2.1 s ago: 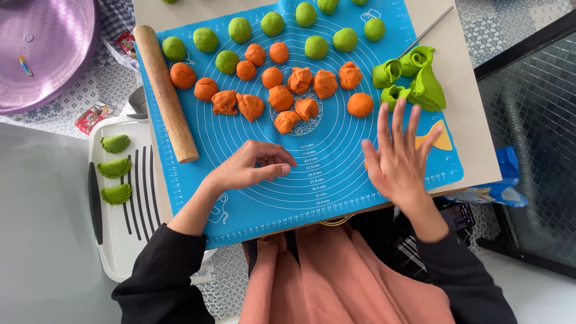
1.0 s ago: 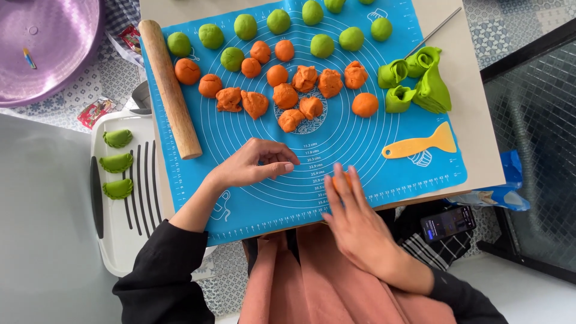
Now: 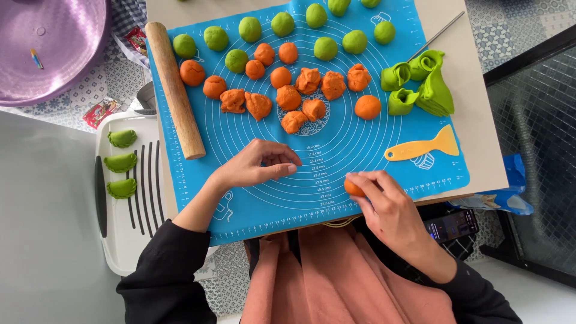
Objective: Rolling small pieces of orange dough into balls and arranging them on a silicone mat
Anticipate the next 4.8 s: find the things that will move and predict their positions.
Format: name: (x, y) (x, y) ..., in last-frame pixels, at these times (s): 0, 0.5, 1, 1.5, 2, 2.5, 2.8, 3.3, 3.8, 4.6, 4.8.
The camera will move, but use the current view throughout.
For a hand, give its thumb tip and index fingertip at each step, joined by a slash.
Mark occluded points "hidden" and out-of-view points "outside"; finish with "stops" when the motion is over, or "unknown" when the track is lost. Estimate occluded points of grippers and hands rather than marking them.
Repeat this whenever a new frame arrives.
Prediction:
orange dough ball: (356, 185) (353, 183) (351, 180) (354, 183) (358, 186) (361, 189) (359, 187) hidden hidden (367, 171) (367, 170)
right hand: (351, 198)/(345, 178) (316, 170)/(334, 174) (331, 172)/(335, 134) (305, 204)/(312, 162) (316, 158)/(321, 123) (354, 195)/(356, 180) (353, 195)/(348, 179) (324, 162)/(339, 122) (337, 196)/(346, 156) (355, 173)/(373, 133) (318, 148)/(331, 111)

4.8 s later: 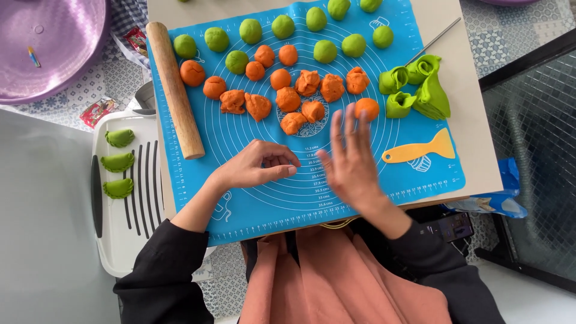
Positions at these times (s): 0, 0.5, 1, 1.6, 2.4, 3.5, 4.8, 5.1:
orange dough ball: (366, 171) (367, 167) (356, 188) (364, 189) (359, 189) (358, 178) stops
right hand: (318, 149)/(332, 112) (359, 168)/(378, 132) (351, 215)/(350, 175) (361, 217)/(359, 180) (355, 197)/(351, 181) (361, 179)/(362, 178) (353, 186)/(356, 168) (349, 175)/(346, 173)

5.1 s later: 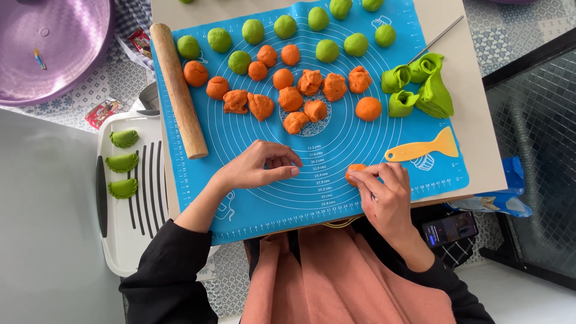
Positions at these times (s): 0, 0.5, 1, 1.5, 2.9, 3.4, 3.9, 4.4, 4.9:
left hand: (299, 171)/(302, 168) (300, 173)/(302, 168) (298, 172)/(302, 167) (298, 171)/(302, 167) (299, 171)/(301, 168) (300, 171)/(303, 166) (316, 174)/(318, 165) (309, 169)/(314, 166) (309, 169)/(314, 165)
right hand: (351, 174)/(348, 172) (356, 178)/(356, 173) (346, 171)/(361, 146) (321, 199)/(321, 160) (358, 179)/(358, 152) (362, 179)/(353, 167) (361, 155)/(370, 126) (344, 141)/(376, 108) (350, 179)/(369, 143)

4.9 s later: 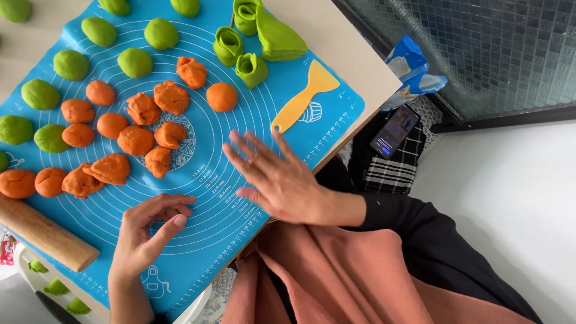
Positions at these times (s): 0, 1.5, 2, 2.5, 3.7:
left hand: (185, 217)/(196, 202) outside outside (146, 195)/(153, 188) (159, 162)/(171, 155)

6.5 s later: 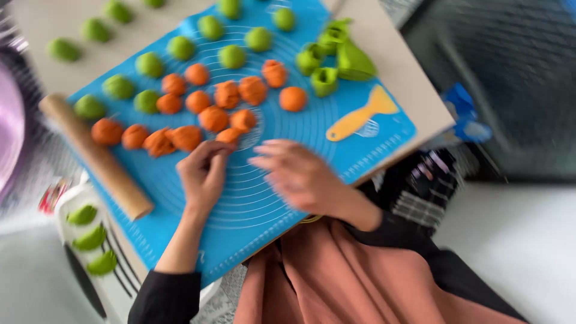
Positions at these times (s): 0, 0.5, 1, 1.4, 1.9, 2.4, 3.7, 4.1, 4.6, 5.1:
orange dough ball: hidden hidden hidden (284, 176) (252, 184) (220, 193) hidden hidden (280, 193) (262, 208)
left hand: (219, 150)/(234, 146) (211, 152)/(222, 147) (210, 153)/(220, 148) (208, 150)/(220, 148) (201, 153)/(214, 149) (194, 157)/(205, 154) (221, 169)/(230, 164) stops
right hand: (281, 174)/(265, 163) (264, 162)/(250, 140) (271, 165)/(252, 142) (277, 203)/(258, 171) (240, 221)/(221, 187) (232, 197)/(221, 173) (232, 174)/(214, 143) (267, 157)/(262, 113) (291, 204)/(276, 161) (275, 241)/(246, 212)

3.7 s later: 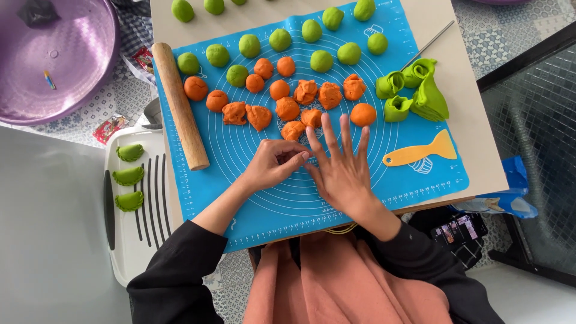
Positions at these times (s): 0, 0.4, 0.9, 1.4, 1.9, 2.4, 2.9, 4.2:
orange dough ball: hidden hidden (353, 192) (332, 198) (335, 182) (333, 168) hidden (336, 185)
right hand: (308, 162)/(307, 131) (344, 160)/(356, 124) (345, 210)/(350, 167) (318, 235)/(307, 198) (320, 213)/(316, 178) (312, 186)/(316, 152) (324, 173)/(333, 140) (315, 216)/(313, 183)

